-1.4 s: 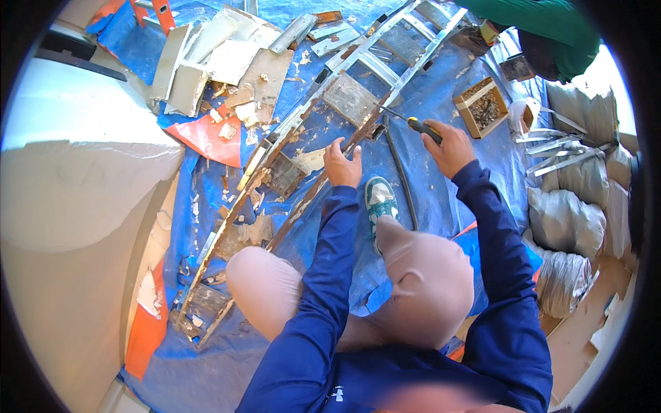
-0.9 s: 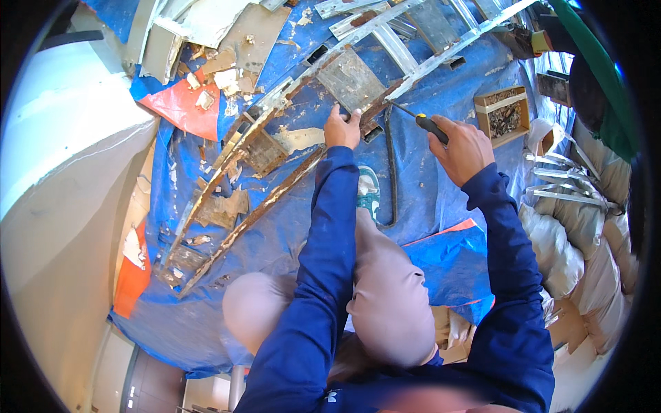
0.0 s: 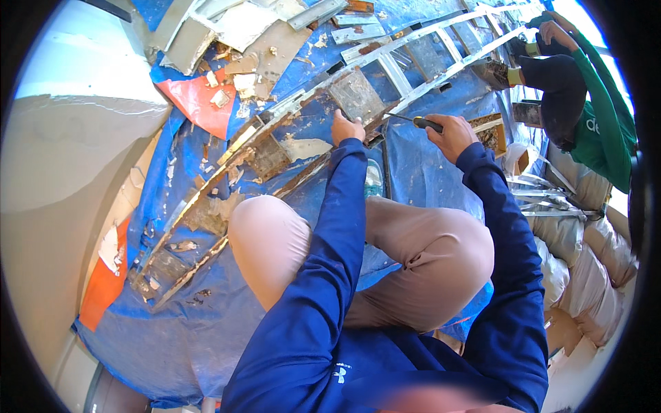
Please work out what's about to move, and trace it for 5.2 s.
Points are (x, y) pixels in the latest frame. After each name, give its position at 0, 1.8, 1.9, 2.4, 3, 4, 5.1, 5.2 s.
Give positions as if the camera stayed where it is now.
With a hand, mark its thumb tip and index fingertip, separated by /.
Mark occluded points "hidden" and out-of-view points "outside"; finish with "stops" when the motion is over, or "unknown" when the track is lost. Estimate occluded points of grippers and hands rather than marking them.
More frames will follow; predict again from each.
black and yellow screwdriver: (419, 122) (413, 113) (413, 106) (417, 109) (421, 108) (421, 107) (427, 104) (428, 105)
left hand: (356, 118)/(337, 111) (356, 117)/(341, 114) (357, 117)/(343, 114) (428, 117)/(423, 92) (431, 112)/(429, 97) stops
right hand: (430, 129)/(429, 121) (423, 118)/(425, 111) (418, 104)/(430, 104) (425, 113)/(429, 102) (432, 104)/(449, 110) (433, 109)/(449, 111) (448, 106)/(444, 97) (444, 106)/(447, 104)

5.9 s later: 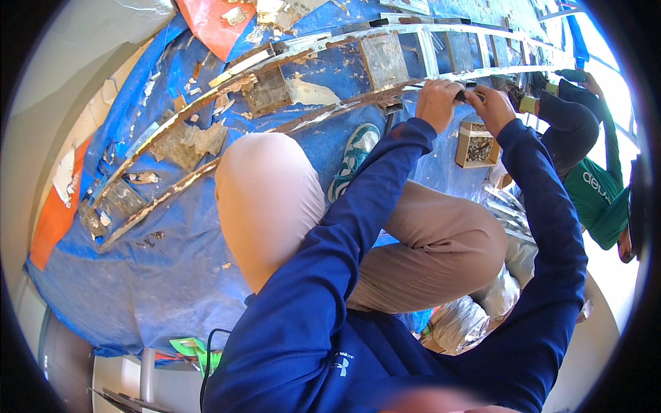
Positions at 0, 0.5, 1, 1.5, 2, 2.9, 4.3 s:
left hand: (462, 103)/(466, 89) (460, 104)/(462, 92) (464, 107)/(470, 92) (461, 106)/(467, 91) (463, 104)/(462, 92) (449, 100)/(449, 87) (457, 95)/(461, 76)
right hand: (468, 95)/(473, 98) (473, 90)/(476, 106) (475, 107)/(472, 92) (466, 102)/(474, 102) (467, 91)/(470, 104) (470, 76)/(464, 91) (480, 69)/(474, 72)

